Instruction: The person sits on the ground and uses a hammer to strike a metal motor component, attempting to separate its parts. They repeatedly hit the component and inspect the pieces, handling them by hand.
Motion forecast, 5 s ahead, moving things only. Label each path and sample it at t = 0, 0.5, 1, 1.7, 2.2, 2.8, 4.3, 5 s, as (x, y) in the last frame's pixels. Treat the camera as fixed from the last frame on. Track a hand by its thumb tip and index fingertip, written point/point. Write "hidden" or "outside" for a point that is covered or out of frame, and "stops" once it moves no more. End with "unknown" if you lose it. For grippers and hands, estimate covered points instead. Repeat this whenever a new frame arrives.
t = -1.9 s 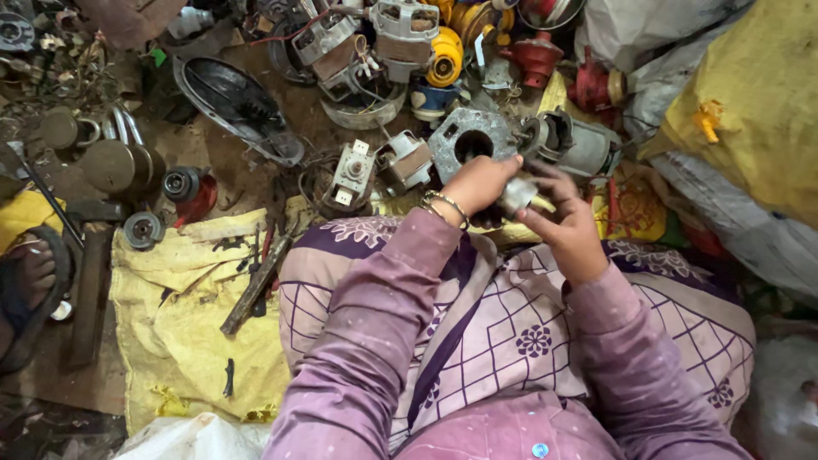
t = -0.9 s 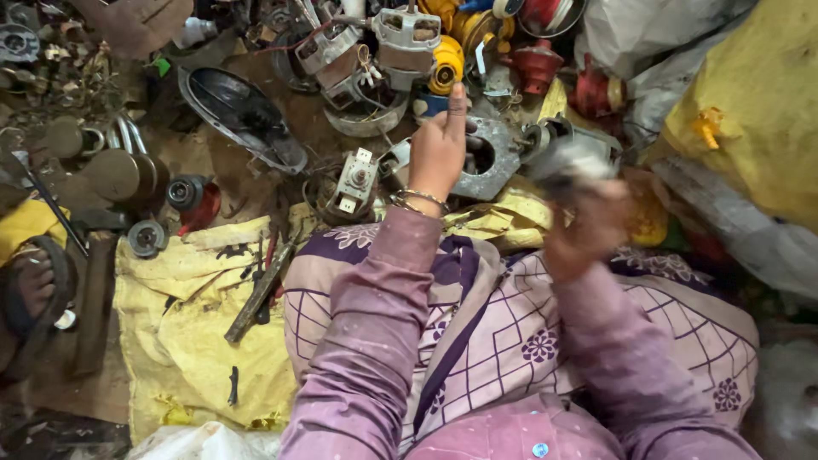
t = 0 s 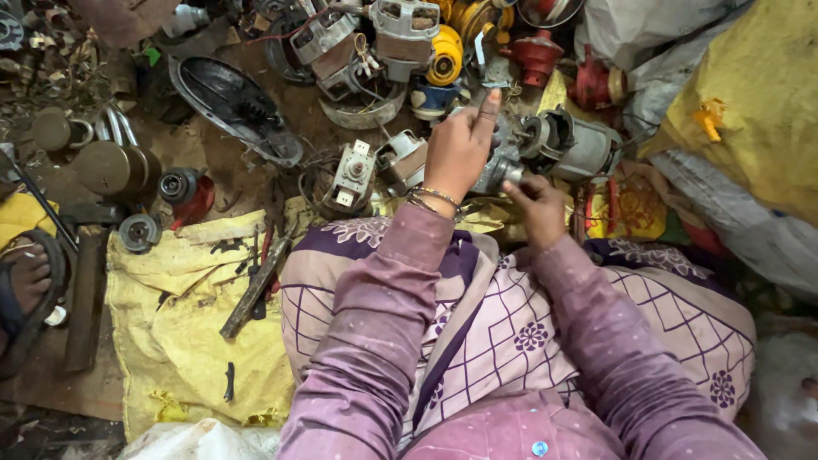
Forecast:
grey metal piston: (506, 175) (537, 165) (521, 162) (593, 180) (556, 186) (565, 179) (530, 180) (550, 166)
left hand: (497, 97)/(485, 134) (500, 95)/(485, 132) (506, 100)/(493, 128) (511, 107)/(490, 134) (510, 114)/(499, 136) (541, 170)/(540, 164) (492, 100)/(496, 123) (506, 103)/(493, 122)
right hand: (509, 185)/(510, 184) (559, 165)/(548, 167) (517, 188)/(528, 181) (575, 206)/(592, 193) (538, 197)/(548, 188) (594, 179)/(588, 195) (518, 207)/(529, 194) (555, 197)/(561, 196)

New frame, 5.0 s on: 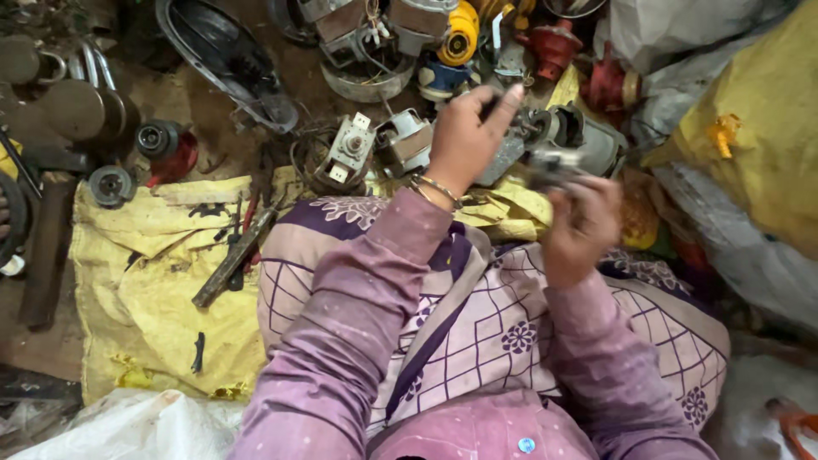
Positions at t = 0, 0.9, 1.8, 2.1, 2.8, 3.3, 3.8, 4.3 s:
grey metal piston: (553, 167) (565, 173) (581, 176) (515, 201) (541, 181) (548, 183) (552, 186) (543, 192)
left hand: (517, 96)/(500, 116) (520, 96)/(499, 118) (521, 104)/(506, 119) (531, 108)/(517, 119) (553, 178)/(536, 158) (552, 160)/(495, 181) (557, 162)/(500, 186) (561, 180)/(506, 178)
right hand: (555, 201)/(562, 200) (556, 206)/(564, 202) (571, 211)/(578, 204) (515, 190)/(519, 191) (572, 174)/(561, 176) (583, 173)/(566, 171) (588, 180)/(560, 168) (582, 176)/(528, 173)

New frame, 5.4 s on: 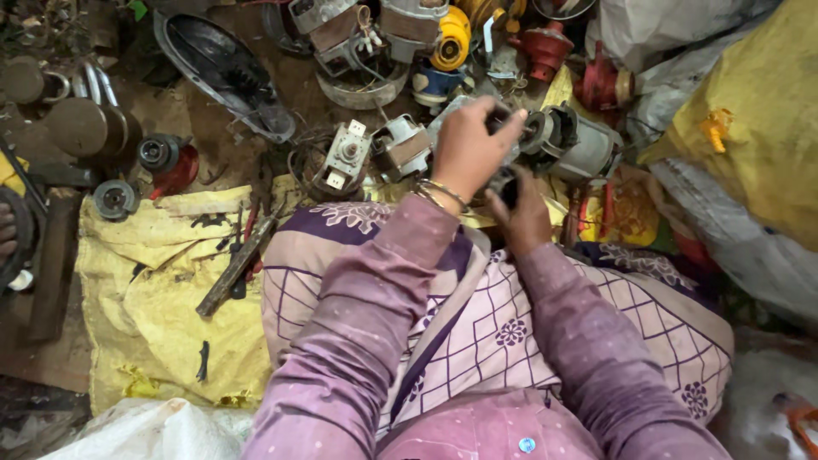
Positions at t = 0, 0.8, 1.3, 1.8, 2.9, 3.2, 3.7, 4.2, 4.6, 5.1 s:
grey metal piston: (504, 187) (523, 175) (556, 186) (512, 191) (503, 191) (498, 188) (517, 188) (542, 172) (554, 167) (551, 175)
left hand: (524, 114)/(506, 120) (534, 115)/(516, 121) (531, 116)/(515, 121) (537, 112)/(524, 118) (529, 103)/(520, 115) (527, 105)/(515, 119) (537, 110)/(524, 116) (529, 126)/(516, 127) (528, 167)/(537, 141) (523, 191)/(577, 147)
right hand: (491, 193)/(522, 159) (500, 191)/(538, 156) (519, 195)/(563, 165) (500, 201)/(530, 163) (495, 197)/(516, 163) (499, 198)/(520, 165) (499, 192)/(529, 157) (556, 172)/(542, 167) (589, 165)/(539, 164) (592, 170)/(540, 179)

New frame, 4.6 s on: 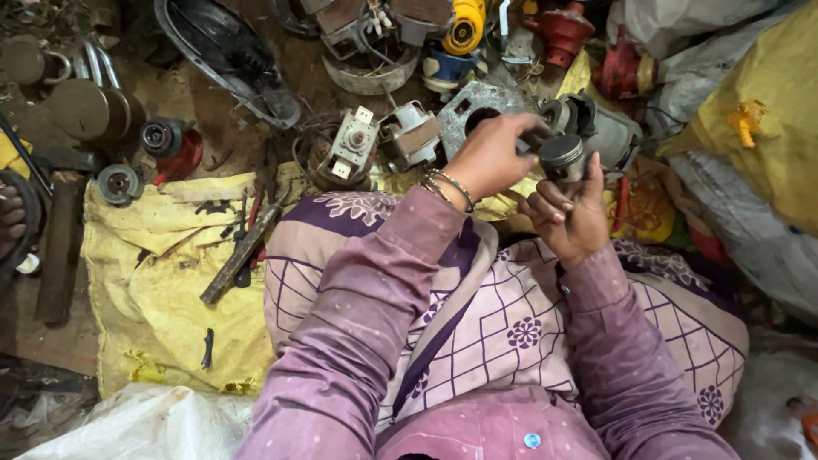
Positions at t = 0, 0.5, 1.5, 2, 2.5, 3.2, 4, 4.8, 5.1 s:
grey metal piston: (562, 158) (559, 168) (568, 168) (522, 180) (547, 167) (552, 170) (574, 170) (543, 161) (537, 166)
left hand: (535, 159)/(545, 132) (529, 184)/(587, 138) (565, 148)/(534, 112) (549, 116)/(538, 104) (560, 132)/(539, 119) (557, 131)/(543, 125) (545, 163)/(549, 136) (541, 187)/(542, 124) (534, 188)/(543, 123)
right hand: (599, 156)/(547, 155) (603, 162)/(547, 171) (604, 162)/(564, 157) (510, 183)/(541, 151) (509, 181)/(555, 146) (521, 183)/(561, 147) (619, 159)/(557, 164) (566, 175)/(570, 170) (550, 183)/(564, 163)

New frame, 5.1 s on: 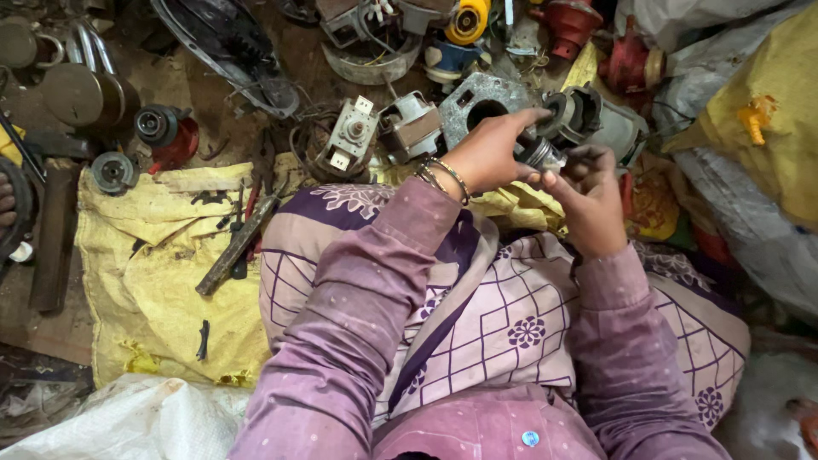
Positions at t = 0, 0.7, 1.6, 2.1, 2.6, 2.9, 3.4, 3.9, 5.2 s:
grey metal piston: (541, 156) (584, 158) (528, 164) (566, 155) (523, 175) (544, 166) (545, 160) (535, 165) (547, 157)
left hand: (537, 178)/(547, 110) (538, 120)/(518, 93) (543, 109)/(521, 101) (537, 109)/(522, 105) (536, 107)/(525, 102) (531, 112)/(516, 113) (547, 120)/(526, 114) (537, 107)/(525, 96) (549, 116)/(542, 97)
right hand: (554, 173)/(568, 152) (556, 171)/(606, 141) (517, 176)/(560, 143) (532, 172)/(581, 146) (514, 188)/(550, 157) (514, 189)/(554, 153) (519, 174)/(563, 149) (511, 187)/(546, 155) (519, 178)/(559, 149)

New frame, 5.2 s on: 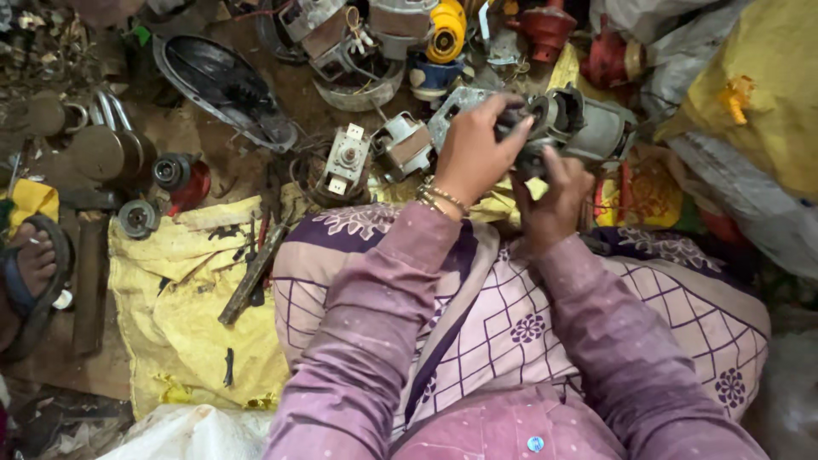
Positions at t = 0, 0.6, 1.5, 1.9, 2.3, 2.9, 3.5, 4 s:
grey metal piston: (533, 160) (564, 157) (575, 155) (580, 158) (596, 169) (613, 217) (589, 217) (530, 171)
left hand: (526, 121)/(518, 104) (532, 145)/(520, 138) (546, 173)/(537, 157) (551, 175)/(546, 159) (568, 166)/(577, 155) (591, 187)/(605, 186) (487, 128)/(495, 125) (421, 81)/(431, 88)
right hand: (509, 182)/(542, 151) (593, 157)/(562, 152) (591, 169)/(591, 143) (602, 171)/(598, 142) (580, 194)/(630, 148) (636, 246)/(626, 241) (605, 233)/(591, 245) (521, 185)/(527, 180)

